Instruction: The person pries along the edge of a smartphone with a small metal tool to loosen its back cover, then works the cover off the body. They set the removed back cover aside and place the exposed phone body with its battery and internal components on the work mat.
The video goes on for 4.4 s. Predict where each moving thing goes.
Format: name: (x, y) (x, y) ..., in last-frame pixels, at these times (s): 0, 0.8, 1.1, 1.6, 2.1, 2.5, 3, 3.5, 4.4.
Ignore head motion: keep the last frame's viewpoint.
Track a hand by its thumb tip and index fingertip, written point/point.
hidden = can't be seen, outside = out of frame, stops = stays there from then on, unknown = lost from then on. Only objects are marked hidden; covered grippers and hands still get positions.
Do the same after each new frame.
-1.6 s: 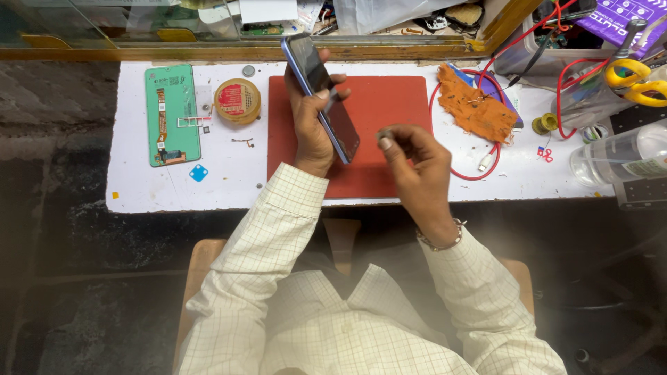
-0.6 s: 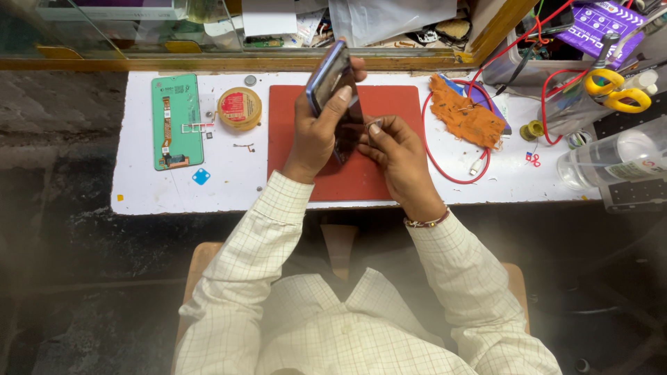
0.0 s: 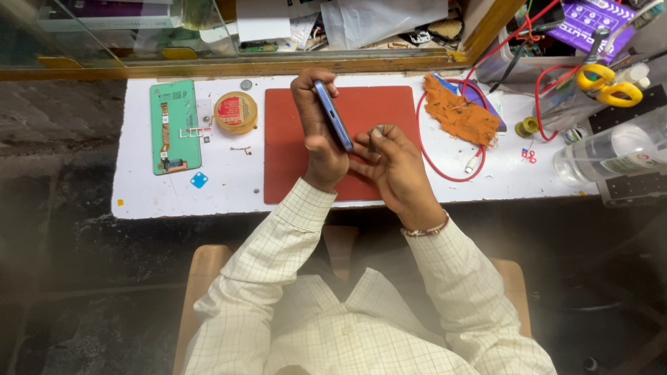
blue smartphone: (332, 116) (346, 118) (330, 104) (327, 117) (326, 118) (324, 115) (330, 119) (324, 117) (314, 108)
small metal pry tool: (375, 130) (365, 135) (360, 137) (361, 163) (362, 169) (361, 169) (359, 170) (353, 163) (341, 147)
left hand: (318, 132)/(328, 81) (348, 100)/(358, 84) (334, 102)/(316, 68) (322, 109)/(304, 70) (321, 108)/(301, 73) (317, 106)/(299, 75) (325, 104)/(307, 68) (318, 99)/(300, 74) (286, 84)/(322, 93)
right hand: (381, 133)/(376, 134) (359, 96)/(357, 89) (364, 141)/(360, 131) (358, 166)/(361, 150) (359, 174)/(361, 157) (361, 175)/(354, 160) (358, 177)/(356, 169) (361, 179)/(354, 161) (342, 154)/(344, 136)

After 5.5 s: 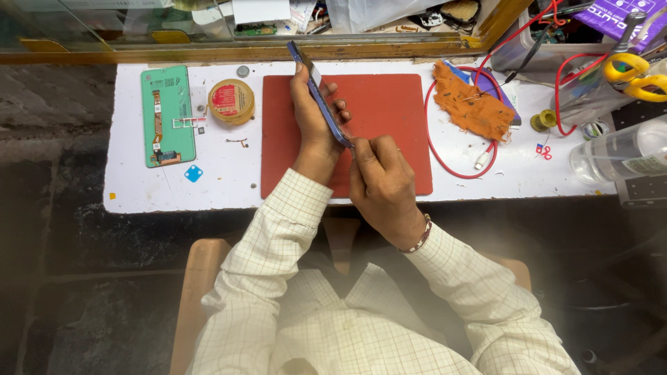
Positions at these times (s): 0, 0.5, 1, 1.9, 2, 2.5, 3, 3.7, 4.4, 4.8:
small metal pry tool: (352, 147) (356, 149) (357, 149) (357, 152) (357, 151) (357, 152) (358, 153) (370, 154) (381, 154) (373, 155)
left hand: (296, 67)/(317, 76) (299, 66)/(316, 73) (298, 65)/(316, 73) (297, 66)/(319, 77) (297, 66)/(317, 76) (298, 62)/(318, 77) (297, 61)/(319, 75) (302, 64)/(318, 78) (310, 72)/(304, 60) (318, 77)/(305, 57)
right hand: (359, 156)/(354, 137) (366, 157)/(360, 141) (366, 155)/(359, 141) (362, 154)/(357, 145) (363, 156)/(358, 146) (366, 159)/(360, 147) (362, 156)/(359, 149) (370, 168)/(364, 148) (381, 159)/(378, 145) (373, 159)/(371, 138)

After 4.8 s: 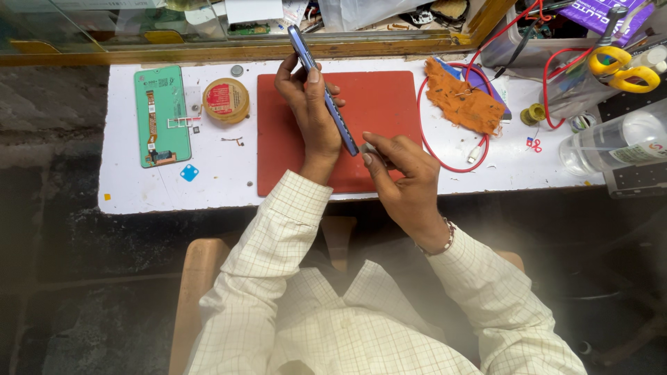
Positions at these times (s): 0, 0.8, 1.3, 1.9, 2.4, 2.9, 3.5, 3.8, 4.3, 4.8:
blue smartphone: (323, 91) (325, 93) (319, 94) (341, 98) (362, 110) (375, 89) (369, 87) (368, 81) (345, 81) (360, 81)
small metal pry tool: (368, 150) (359, 154) (410, 126) hidden hidden hidden hidden hidden hidden hidden
left hand: (312, 74)/(299, 56) (315, 77)/(302, 62) (307, 73)/(301, 66) (323, 61)/(338, 77) (344, 101)/(351, 90) (355, 121)/(368, 80) (351, 120)/(358, 82) (347, 115)/(352, 80) (314, 56)/(330, 42) (389, 111)/(336, 29)
right hand: (367, 154)/(365, 133) (366, 163)/(357, 140) (413, 134)/(420, 119) (394, 156)/(401, 106) (335, 142)/(371, 60) (347, 121)/(393, 42) (334, 120)/(388, 43) (331, 119)/(393, 48) (354, 108)/(366, 81) (388, 98)/(365, 75)

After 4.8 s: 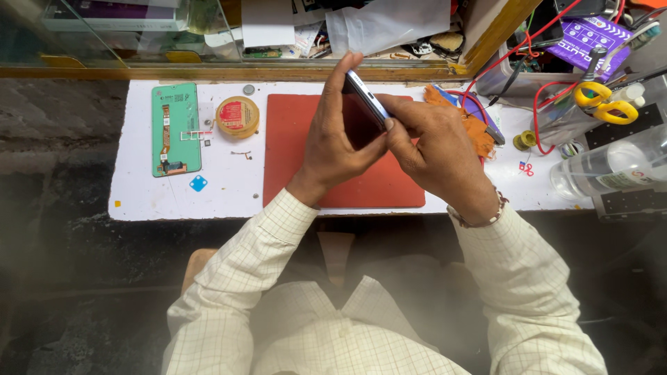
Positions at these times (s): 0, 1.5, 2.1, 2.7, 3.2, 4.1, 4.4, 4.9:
blue smartphone: (366, 104) (384, 120) (349, 113) (368, 81) (345, 113) (346, 119) (349, 125) (352, 99)
small metal pry tool: hidden hidden (496, 135) (501, 125) (380, 136) (374, 141) (371, 147) (376, 128)
left hand: (392, 132)/(347, 58) (412, 145)/(361, 73) (381, 127)/(342, 97) (377, 97)/(376, 40) (378, 125)/(347, 69) (385, 134)/(349, 76) (387, 140)/(356, 81) (369, 104)/(353, 56)
right hand: (391, 120)/(371, 99) (395, 92)/(406, 101) (498, 142)/(503, 133) (492, 124)/(497, 115) (382, 147)/(387, 124) (370, 148)/(372, 122) (371, 154)/(368, 136) (372, 135)/(367, 116)

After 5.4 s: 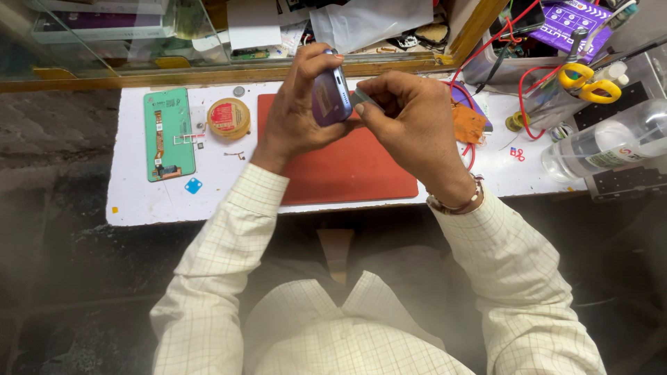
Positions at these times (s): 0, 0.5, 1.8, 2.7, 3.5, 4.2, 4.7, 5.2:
blue smartphone: (331, 94) (329, 86) (326, 88) (325, 80) (327, 103) stops
small metal pry tool: (365, 100) (357, 82) hidden (333, 38) (353, 62) (347, 67) (336, 69) (336, 76)
left hand: (364, 124)/(335, 57) (353, 104)/(330, 50) (354, 125)/(331, 52) (357, 110)/(330, 46) (320, 55)/(319, 43) (311, 53)/(321, 44) (306, 58)/(318, 54) (326, 66)/(319, 46)
right hand: (361, 104)/(360, 88) (356, 88)/(356, 72) (339, 61)/(329, 51) (340, 48)/(328, 43) (346, 80)/(368, 47) (339, 75)/(344, 55) (336, 84)/(339, 60) (334, 87)/(332, 66)

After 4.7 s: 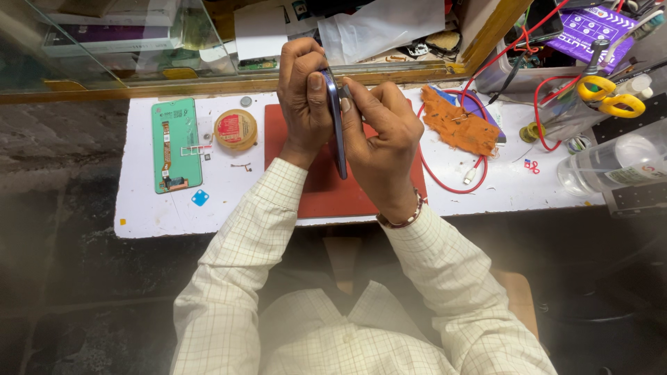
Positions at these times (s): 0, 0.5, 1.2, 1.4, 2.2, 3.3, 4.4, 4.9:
blue smartphone: (336, 121) (335, 118) (334, 125) (332, 125) (333, 119) (342, 115) (343, 114) (349, 111)
small metal pry tool: (345, 93) (344, 98) (490, 117) stops
left hand: (314, 75)/(326, 68) (334, 83)/(327, 60) (337, 93)/(333, 71) (338, 95)/(331, 73) (316, 94)/(340, 74) (342, 120)/(333, 59) (339, 123)/(334, 59) (318, 110)/(328, 66)
right hand: (344, 101)/(347, 77) (343, 104)/(341, 83) (466, 117)/(482, 102) (405, 144)/(424, 99) (330, 154)/(345, 83) (337, 150)/(355, 82) (338, 147)/(357, 80) (339, 150)/(367, 78)

